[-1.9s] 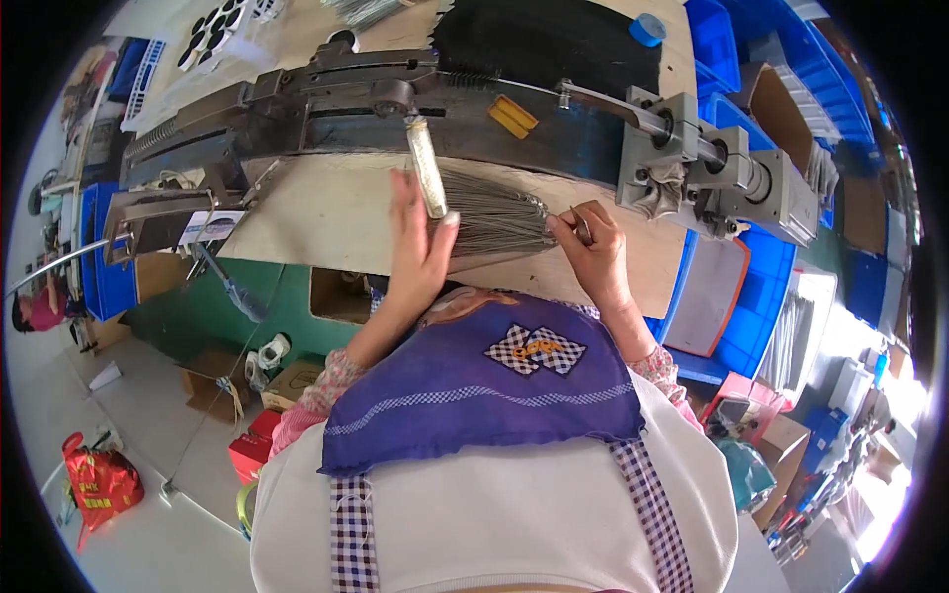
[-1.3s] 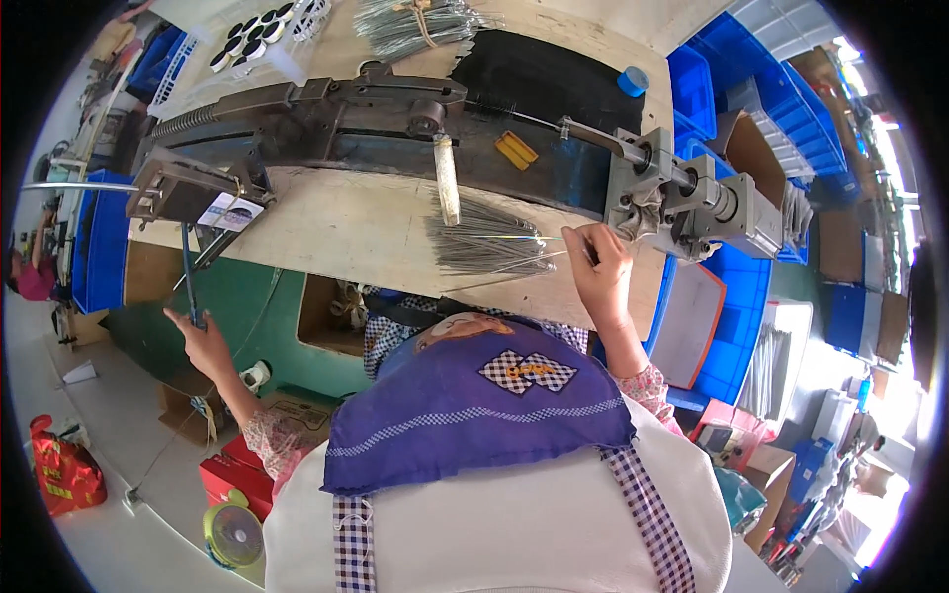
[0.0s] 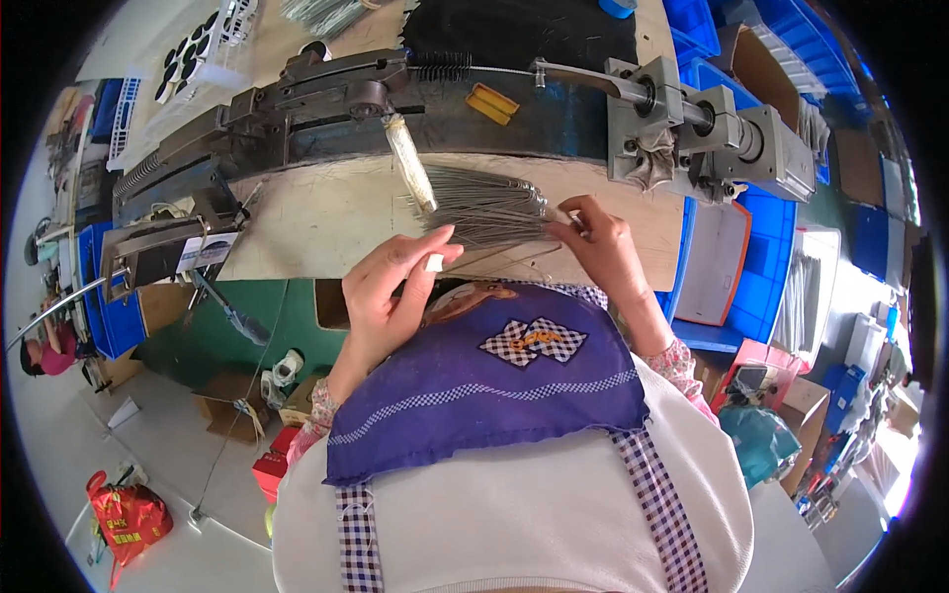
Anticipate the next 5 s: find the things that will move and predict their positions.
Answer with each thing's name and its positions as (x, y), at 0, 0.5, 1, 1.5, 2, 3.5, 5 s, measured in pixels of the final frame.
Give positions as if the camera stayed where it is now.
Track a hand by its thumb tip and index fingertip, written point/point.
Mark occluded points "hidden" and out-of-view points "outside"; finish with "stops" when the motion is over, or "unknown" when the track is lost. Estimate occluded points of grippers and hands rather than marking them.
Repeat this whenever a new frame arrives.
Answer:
yellow bristle holder: (491, 104) (491, 104) (491, 104) (491, 104) hidden (499, 102) (460, 63)
cream clamp lever: (409, 163) (409, 163) (409, 163) (286, 147) (369, 168) stops
small flat metal plate: (564, 218) (581, 272) (565, 78) (494, 92) outside hidden (478, 9)
twisted wire brush: (472, 67) (472, 67) (472, 67) (446, 71) outside hidden hidden
hairpin-shaped brush wire: (512, 252) (527, 249) (380, 196) (231, 193) (552, 94) (475, 69) (475, 69)
left hand: (431, 259)/(447, 227) (478, 278)/(498, 236) (397, 212)/(405, 210) (237, 190)/(240, 202) (549, 107)/(544, 122) (239, 207)/(278, 208) (439, 71)/(476, 90)
right hand: (556, 229)/(572, 213) (570, 271)/(580, 260) (580, 86)/(558, 70) (528, 93)/(515, 85) (537, 17)/(548, 2) (512, 107)/(517, 74) (470, 45)/(460, 51)

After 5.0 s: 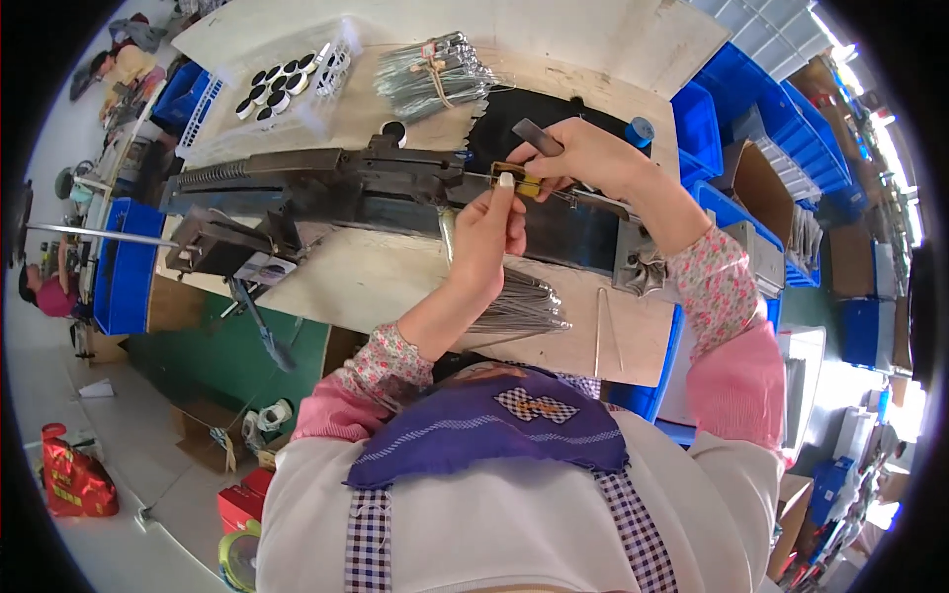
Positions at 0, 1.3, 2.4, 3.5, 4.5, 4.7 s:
yellow bristle holder: (515, 179) (497, 179) (504, 193) (508, 228) stops
cream clamp lever: (448, 234) (448, 234) (448, 234) (448, 234) (364, 231) (368, 231)
small flat metal plate: (537, 138) (504, 166) hidden (576, 314) (606, 114) (607, 90)
hairpin-shaped brush wire: (525, 187) (525, 187) (525, 187) (525, 187) (525, 196) (591, 91)
hairpin-shaped brush wire: (607, 329) (607, 329) (607, 329) (557, 293) (291, 230) (345, 247)
left hand: (499, 183)/(523, 204) (434, 176)/(514, 178) (469, 194)/(500, 187) (431, 333)/(377, 268) (313, 265)/(324, 262) (390, 329)/(423, 330)
right hand: (526, 167)/(516, 169) (533, 180)/(519, 169) (564, 325)/(568, 301) (547, 316)/(541, 316) (563, 195)/(563, 183) (594, 117)/(611, 126)

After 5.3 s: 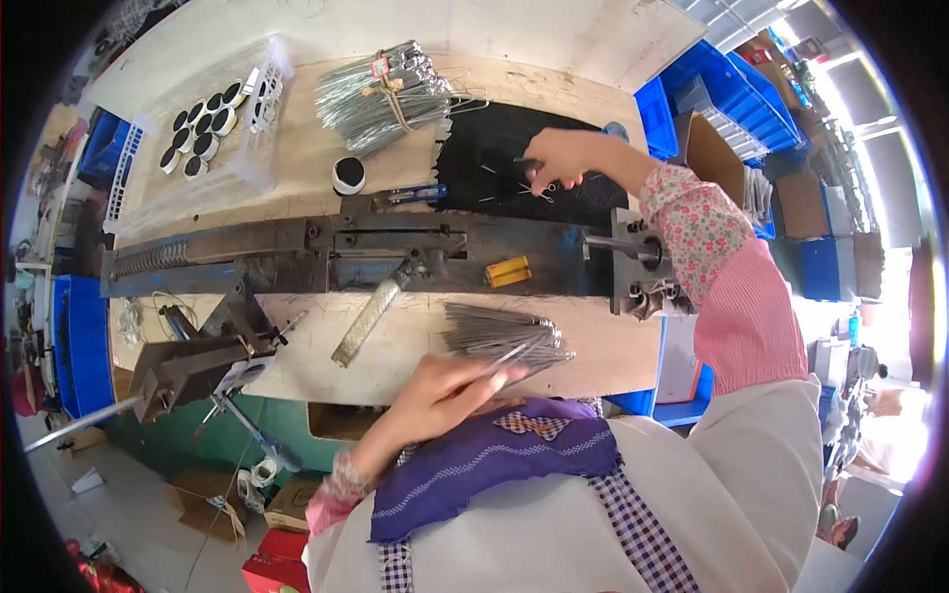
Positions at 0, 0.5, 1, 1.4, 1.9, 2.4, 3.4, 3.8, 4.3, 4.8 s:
yellow bristle holder: (507, 271) (507, 271) (507, 271) (507, 271) (507, 271) (512, 270) (599, 254) (519, 236) (523, 233) (499, 238)
cream clamp lever: (366, 322) (366, 322) (366, 322) (358, 328) (447, 307) (462, 313) stops
small flat metal plate: (528, 168) (559, 234) (493, 227) (506, 237) (518, 245) (527, 252) (531, 214) (533, 195) (518, 206) (501, 219)
hairpin-shaped brush wire: (515, 353) hidden hidden hidden hidden (516, 221) stops
left hand: (493, 381)/(513, 362) (534, 259)/(526, 257) (446, 332)/(457, 323) (350, 290)/(385, 283) (434, 339)/(428, 322) (274, 329)/(302, 324) (502, 230)/(517, 249) (498, 231)/(517, 250) (449, 233)/(542, 217) (431, 236)/(520, 215)
right hand: (535, 182)/(537, 171) (561, 247)/(560, 226) (487, 230)/(485, 219) (427, 239)/(424, 229) (513, 330)/(492, 316) (526, 256)/(531, 249) (612, 247)/(596, 237) (522, 221)/(510, 217) (539, 204)/(523, 176) (533, 221)/(519, 213)

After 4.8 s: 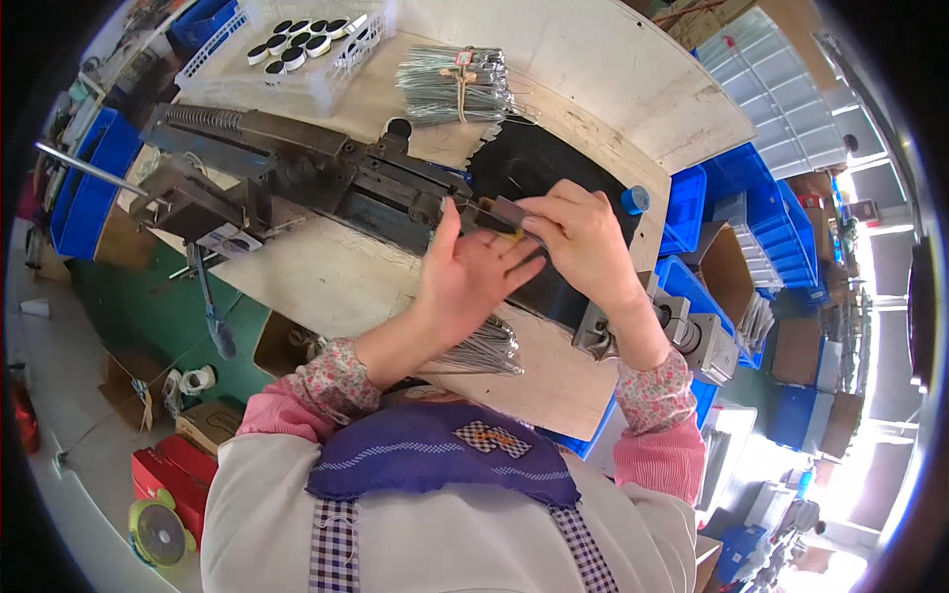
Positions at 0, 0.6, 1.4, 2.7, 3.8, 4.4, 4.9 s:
yellow bristle holder: (500, 219) (498, 223) hidden (549, 263) stops
small flat metal plate: (509, 211) (504, 202) hidden (521, 370) (577, 256) (574, 249) (571, 243)
hairpin-shaped brush wire: (522, 226) (522, 226) (522, 226) (522, 226) (522, 226) (523, 184) hidden
left hand: (446, 197)/(526, 213) (446, 203)/(513, 212) (438, 203)/(506, 217) (456, 337)/(492, 303) (438, 312)/(444, 325) (368, 333)/(381, 350) (530, 250)/(534, 247)
right hand: (535, 223)/(526, 212) (530, 219)/(519, 202) (515, 231)/(507, 218) (508, 370)/(518, 369) (580, 271)/(577, 253) (559, 225)/(562, 220) (560, 258)/(567, 238)

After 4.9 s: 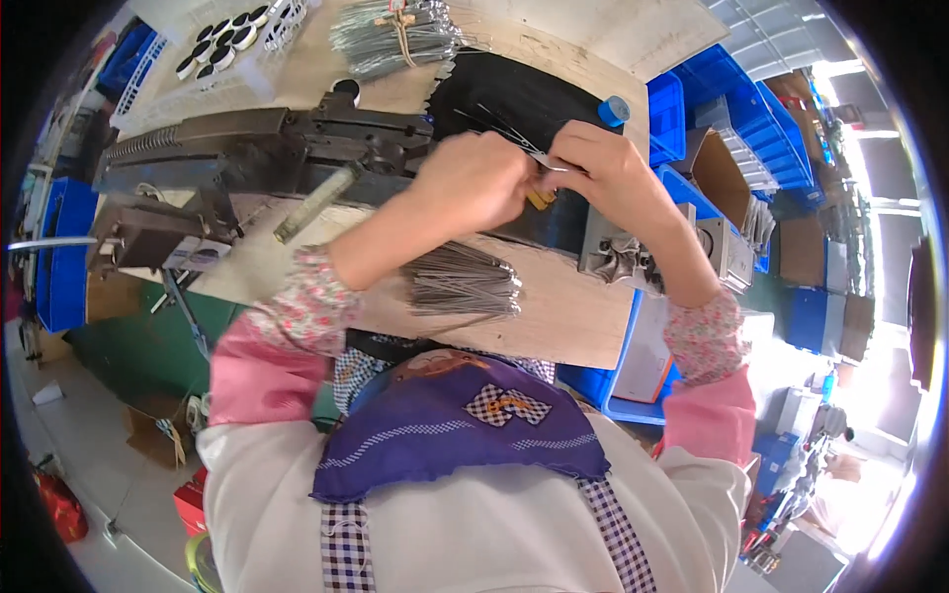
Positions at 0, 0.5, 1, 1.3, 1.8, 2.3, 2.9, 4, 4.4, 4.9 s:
yellow bristle holder: (538, 194) (538, 194) (538, 194) (538, 194) (545, 216) (553, 241) (488, 147) (469, 150) (464, 143) (470, 148)
cream clamp lever: (316, 203) (316, 203) (414, 215) (415, 236) stops
small flat metal plate: (555, 165) (473, 138) (457, 145) hidden hidden hidden (514, 104) (482, 143) (486, 122) (526, 135)
left hand: (511, 180)/(515, 177) (390, 215)/(410, 218) (428, 219)/(418, 200) (249, 227)/(279, 239) (407, 228)/(424, 256) (481, 153)/(492, 179) (467, 148)/(497, 174) (393, 142)/(482, 145) (374, 140)/(462, 141) (374, 146)/(466, 147)
right hand: (546, 183)/(549, 160) (461, 151)/(459, 134) (466, 151)/(459, 140) (523, 222)/(514, 201) (523, 184)/(536, 176) (556, 234)/(568, 222) (501, 134)/(483, 129) (512, 153)/(496, 137) (529, 164)/(505, 124) (545, 164)/(543, 125)

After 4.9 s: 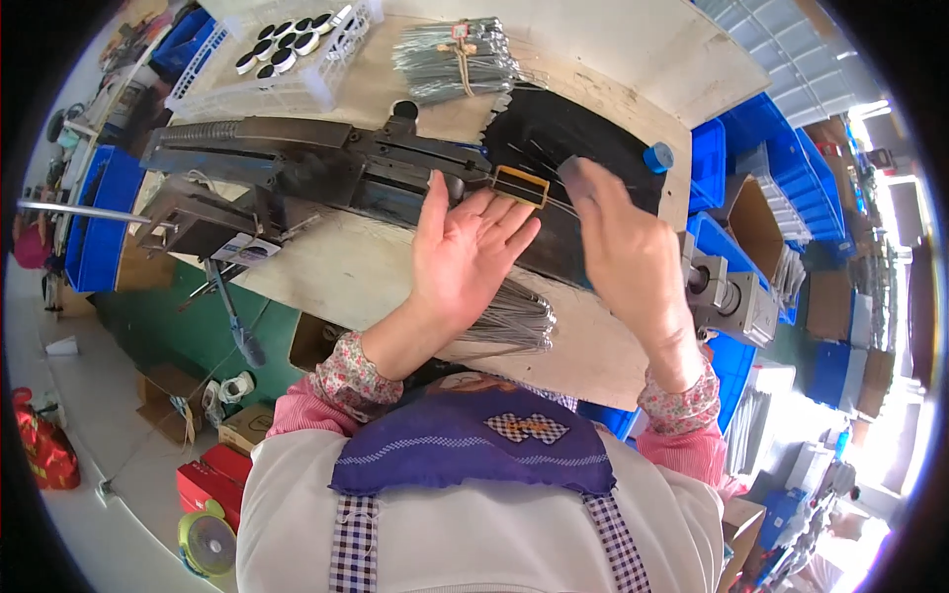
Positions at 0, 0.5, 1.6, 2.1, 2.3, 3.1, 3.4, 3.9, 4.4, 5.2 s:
yellow bristle holder: (520, 185) (513, 196) (551, 243) (551, 243) (551, 243) (551, 243) (551, 243) hidden hidden (559, 236)
blue-handled cutter lever: (246, 345) (246, 345) (246, 345) (246, 345) (246, 345) (246, 345) (246, 345) (246, 345) (246, 345) (226, 321)
small flat metal plate: (574, 178) hidden hidden hidden (573, 226) (573, 206) (573, 198) (506, 182) (512, 217) hidden
hairpin-shaped brush wire: (550, 210) (550, 210) (550, 210) (550, 210) (549, 190) hidden hidden hidden hidden hidden
hairpin-shaped brush wire: hidden hidden (600, 307) (550, 259) (520, 233) (590, 237) hidden hidden hidden (546, 185)
left hand: (429, 173)/(516, 183) (466, 167)/(520, 184) (289, 322)/(244, 299) (466, 290)/(470, 301) (521, 269)/(530, 301) (576, 251)/(568, 258) (522, 196)/(523, 197) (439, 248)/(464, 256) (441, 255)/(440, 258) (226, 302)/(224, 296)
right hand: (589, 208)/(590, 170) (569, 262)/(575, 242) (645, 320)/(644, 321) (625, 235)/(616, 216) (594, 233)/(581, 210) (593, 205)/(599, 185) (556, 214)/(566, 195) (504, 186)/(509, 175) (531, 221)/(521, 207) (566, 232)/(579, 229)

